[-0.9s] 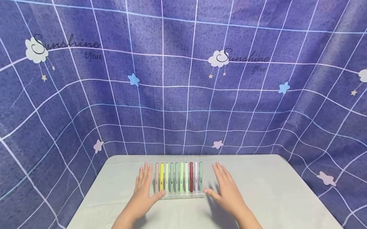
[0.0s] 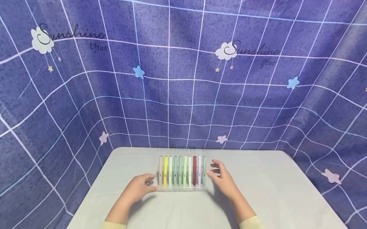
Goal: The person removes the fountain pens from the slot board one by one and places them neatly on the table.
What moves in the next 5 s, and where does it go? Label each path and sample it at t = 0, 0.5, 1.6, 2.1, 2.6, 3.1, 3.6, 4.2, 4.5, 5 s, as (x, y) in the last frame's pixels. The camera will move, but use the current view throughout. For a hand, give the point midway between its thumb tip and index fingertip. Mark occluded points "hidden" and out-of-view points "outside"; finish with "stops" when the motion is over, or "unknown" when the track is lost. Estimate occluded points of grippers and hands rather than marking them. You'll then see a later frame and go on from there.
sage green fountain pen: (204, 170) (204, 170) (216, 167) (213, 183) (211, 185) stops
lavender fountain pen: (200, 170) (200, 170) (200, 170) (200, 170) (200, 170) (200, 170) (200, 170) (204, 167) (212, 172) (216, 186)
right hand: (206, 165) (203, 168) (211, 169) (209, 185) (207, 187) (207, 182) (195, 172) (198, 169) (207, 173) (211, 187)

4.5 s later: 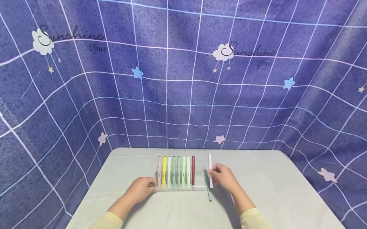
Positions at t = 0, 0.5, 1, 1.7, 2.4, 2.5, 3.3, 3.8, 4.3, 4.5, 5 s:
lavender fountain pen: (210, 170) (214, 185) stops
dark red fountain pen: (193, 170) (193, 170) (193, 170) (193, 170) (193, 170) (193, 169) (215, 168) (217, 183) (216, 185) stops
right hand: (205, 172) (209, 186) (208, 186) (194, 171) (187, 175) (188, 173) (210, 172) (213, 185) (213, 187) (213, 183) (195, 171)

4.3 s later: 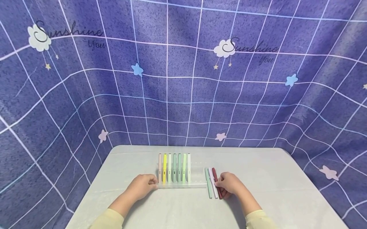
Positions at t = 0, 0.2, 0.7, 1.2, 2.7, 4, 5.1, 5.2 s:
pale mint-white fountain pen: (189, 168) (189, 168) (189, 168) (189, 168) (219, 170) (221, 183) stops
right hand: (214, 185) (214, 181) (195, 169) (185, 172) (215, 173) (218, 179) (181, 172) (181, 173)

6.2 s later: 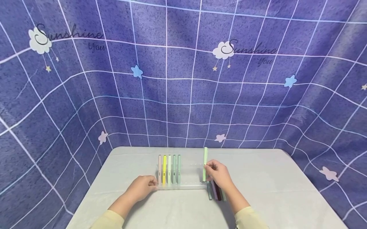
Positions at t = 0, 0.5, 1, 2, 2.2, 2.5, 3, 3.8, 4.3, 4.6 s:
light lime green fountain pen: (205, 164) (220, 170) (224, 183) (224, 188) stops
sage green fountain pen: (179, 169) (179, 169) (179, 169) (179, 169) (179, 169) (179, 169) (179, 170) (185, 165) (195, 166) (205, 168)
right hand: (201, 167) (217, 174) (223, 185) (199, 170) (190, 170) (180, 172) (176, 174) (181, 168) (191, 169) (201, 171)

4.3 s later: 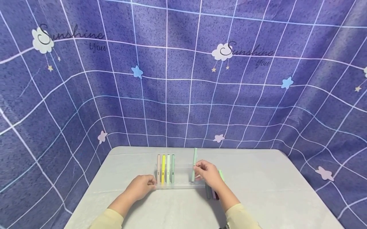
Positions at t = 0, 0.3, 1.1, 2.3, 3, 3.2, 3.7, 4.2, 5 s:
sage green fountain pen: (194, 165) (204, 167) (228, 182) stops
sage green fountain pen: (173, 169) (173, 169) (173, 169) (173, 169) (173, 169) (173, 169) (173, 169) (173, 169) (185, 167)
right hand: (190, 168) (200, 170) (225, 184) (221, 176) (188, 170) (180, 171) (170, 172) (169, 174) (180, 170)

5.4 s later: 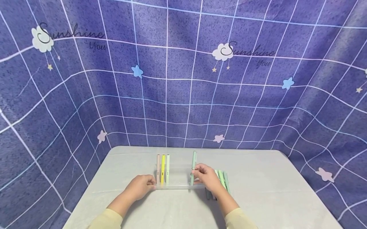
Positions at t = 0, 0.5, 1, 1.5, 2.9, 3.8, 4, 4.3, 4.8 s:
sage green fountain pen: (193, 168) (208, 170) (223, 173) (231, 183) hidden (232, 187) stops
right hand: (188, 171) (203, 173) (217, 176) (227, 185) (208, 170) (165, 171) (164, 172) (164, 174) (167, 169)

